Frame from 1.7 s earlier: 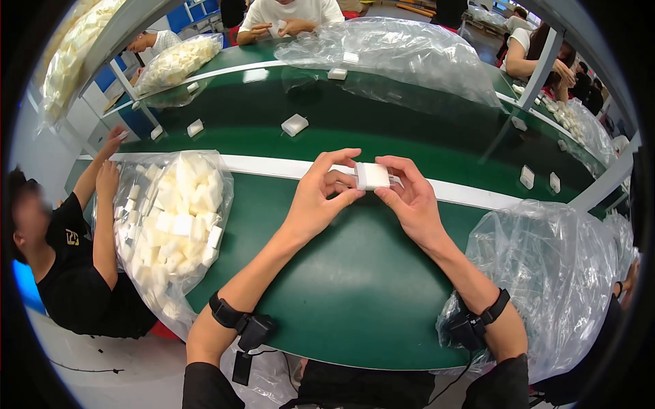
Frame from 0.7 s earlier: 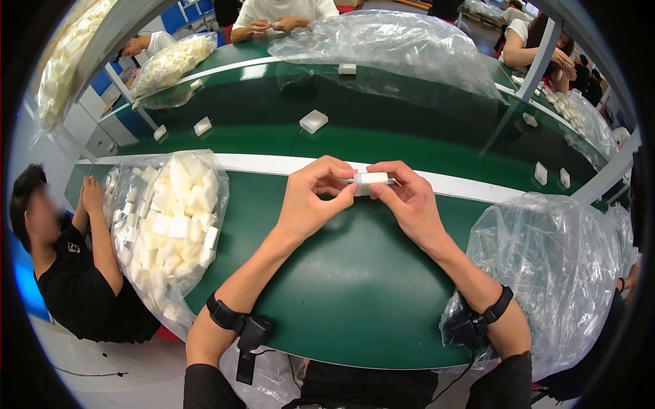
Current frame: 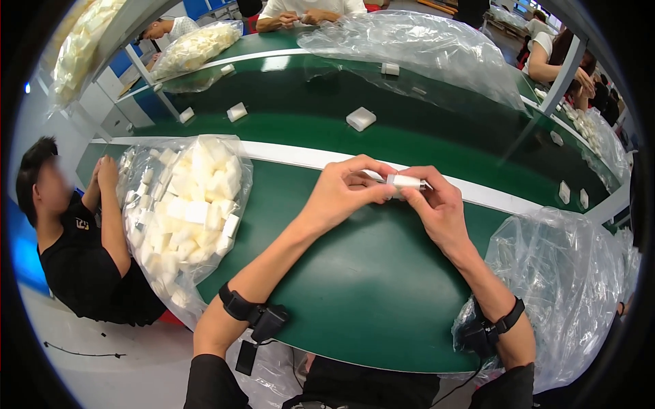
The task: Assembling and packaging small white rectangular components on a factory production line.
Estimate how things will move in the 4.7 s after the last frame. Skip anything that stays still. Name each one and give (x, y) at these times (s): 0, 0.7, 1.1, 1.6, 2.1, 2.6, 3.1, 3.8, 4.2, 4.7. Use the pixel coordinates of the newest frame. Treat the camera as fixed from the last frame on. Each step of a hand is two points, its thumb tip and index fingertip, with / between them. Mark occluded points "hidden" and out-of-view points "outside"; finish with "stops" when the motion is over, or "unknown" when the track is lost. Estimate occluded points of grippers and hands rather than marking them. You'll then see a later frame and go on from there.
white charger plug in clear wrap: (404, 184) (400, 185) (399, 187) (394, 190) (395, 199) (387, 194) (389, 189) (396, 180) (389, 180) (390, 187)
left hand: (388, 190)/(390, 178) (378, 187)/(380, 173) (375, 190)/(379, 179) (372, 192)/(376, 184) (383, 206)/(389, 173) (381, 213)/(376, 178) (382, 205)/(381, 174) (386, 205)/(388, 160) (387, 205)/(391, 156) (384, 210)/(388, 168)
right hand: (404, 189)/(401, 178) (399, 194)/(399, 174) (394, 190)/(397, 181) (393, 194)/(395, 185) (395, 188)/(409, 161) (390, 201)/(396, 169) (388, 211)/(390, 174) (391, 204)/(398, 168) (392, 205)/(402, 159) (392, 208)/(395, 165)

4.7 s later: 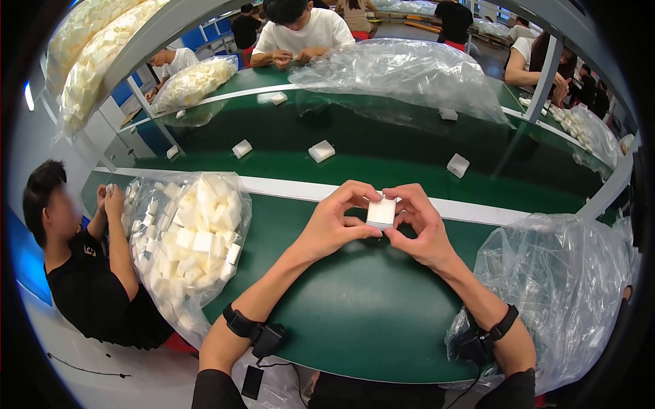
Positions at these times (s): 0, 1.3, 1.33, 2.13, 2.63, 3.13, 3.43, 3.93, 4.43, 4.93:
white charger plug in clear wrap: (381, 213) (452, 174) stops
white charger plug: (321, 151) (321, 151) (321, 151) (366, 212) (374, 224) (361, 219) (328, 223) (319, 220) (355, 220) (391, 209)
clear plastic sleeve: hidden hidden hidden hidden hidden hidden hidden (450, 290) (397, 213) hidden
left hand: (378, 234)/(379, 195) (360, 192)/(346, 209) (355, 189)/(343, 208) (337, 184)/(351, 181) (345, 186)/(359, 191) (356, 196)/(368, 197) (361, 207)/(373, 204) (368, 202)/(373, 202) (373, 209)/(377, 206) (344, 198)/(346, 193)
right hand: (385, 232)/(385, 192) (360, 179)/(374, 156) (357, 175)/(373, 153) (413, 368)/(419, 340) (527, 369)/(548, 351) (532, 339)/(544, 316) (514, 348)/(525, 325) (449, 299)/(457, 275) (398, 210)/(393, 201) (367, 208)/(362, 191)

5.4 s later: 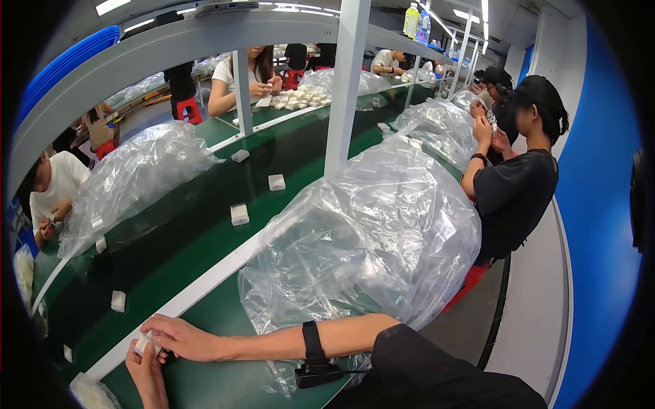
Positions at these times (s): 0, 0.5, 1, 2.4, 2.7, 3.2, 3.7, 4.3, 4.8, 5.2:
white charger plug: (147, 346) (147, 342) (150, 351) (152, 330) (155, 335) (154, 334) (152, 340) (152, 337) (149, 329) (151, 330)
clear plastic sleeve: hidden hidden hidden (157, 325) (157, 333) (157, 332) (155, 339) (155, 336) (151, 328) (153, 328)
left hand: (146, 341)/(147, 334) (140, 337)/(144, 332) (143, 340)/(144, 342) (150, 342)/(144, 334) (154, 347)/(147, 342) (155, 345)/(145, 334) (147, 344)/(141, 331) (147, 345)/(141, 332) (153, 346)/(134, 322) (150, 345)/(137, 328)
right hand: (157, 337)/(145, 329) (155, 333)/(145, 324) (154, 339)/(141, 325) (161, 326)/(151, 312) (160, 338)/(151, 327) (161, 340)/(149, 329) (164, 341)/(148, 331) (165, 338)/(150, 328) (165, 334)/(145, 308) (163, 332)/(151, 320)

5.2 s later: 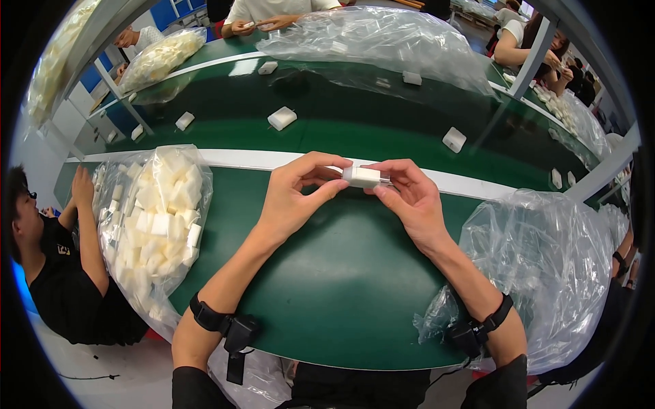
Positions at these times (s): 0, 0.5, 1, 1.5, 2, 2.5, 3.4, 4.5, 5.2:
white charger plug: (362, 177) (364, 186) (366, 189) (367, 198) (358, 194) (360, 190) (358, 193) (349, 191) (346, 195)
clear plastic sleeve: (367, 177) (366, 185) (367, 189) (368, 198) (359, 194) (361, 190) (359, 193) (349, 190) (346, 194)
left hand: (341, 187)/(345, 162) (344, 187)/(348, 176) (345, 195)/(350, 181) (347, 198)/(351, 192) (341, 194)/(345, 186) (342, 195)/(350, 173) (338, 191)/(347, 178) (343, 218)/(348, 172) (336, 217)/(343, 170)
right hand: (378, 189)/(373, 168) (375, 192)/(371, 176) (370, 197)/(365, 179) (367, 200)/(363, 186) (358, 205)/(357, 182) (361, 198)/(364, 172) (361, 196)/(363, 180) (353, 207)/(361, 168) (348, 220)/(356, 175)

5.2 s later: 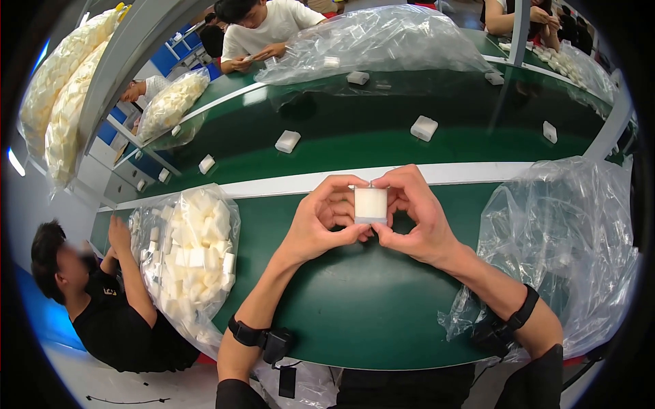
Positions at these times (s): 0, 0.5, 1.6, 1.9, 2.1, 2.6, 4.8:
white charger plug: (370, 204) (371, 199) (373, 204) (378, 208) (385, 208) (393, 200) (381, 200)
clear plastic sleeve: (370, 203) (371, 198) (373, 203) (377, 207) (385, 207) (393, 199) (381, 199)
left hand: (364, 227)/(364, 181) (365, 222)/(362, 169) (372, 228)/(360, 186) (375, 232)/(363, 192) (376, 235)/(366, 192) (373, 232)/(372, 184) (369, 230)/(362, 172)

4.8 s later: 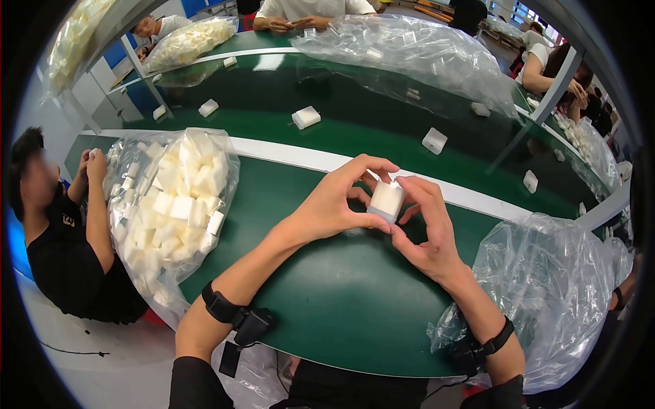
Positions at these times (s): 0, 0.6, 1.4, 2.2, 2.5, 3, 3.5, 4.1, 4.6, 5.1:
white charger plug: (386, 201) (391, 202) (428, 135) stops
white charger plug: (306, 118) (306, 118) (306, 118) (357, 165) (354, 161) (354, 172) (356, 171) (358, 171) (358, 173) (367, 179)
clear plastic sleeve: (386, 200) (391, 201) (428, 135) stops
clear plastic sleeve: hidden hidden hidden hidden hidden hidden hidden (490, 324) (395, 178) (387, 184)
left hand: (388, 228)/(397, 170) (391, 228)/(400, 180) (367, 160)/(362, 175) (356, 158)/(369, 147) (344, 143)/(361, 141) (345, 151)/(361, 147) (346, 151)/(362, 147) (353, 155)/(363, 163) (361, 170)/(364, 168) (365, 181)/(364, 177)
right hand: (395, 228)/(404, 178) (397, 228)/(407, 186) (366, 163)/(375, 143) (372, 217)/(390, 166) (453, 383)/(465, 367) (509, 388)/(520, 380) (507, 390)/(513, 376) (488, 336)/(497, 324) (408, 172)/(398, 161) (397, 181)/(387, 171)

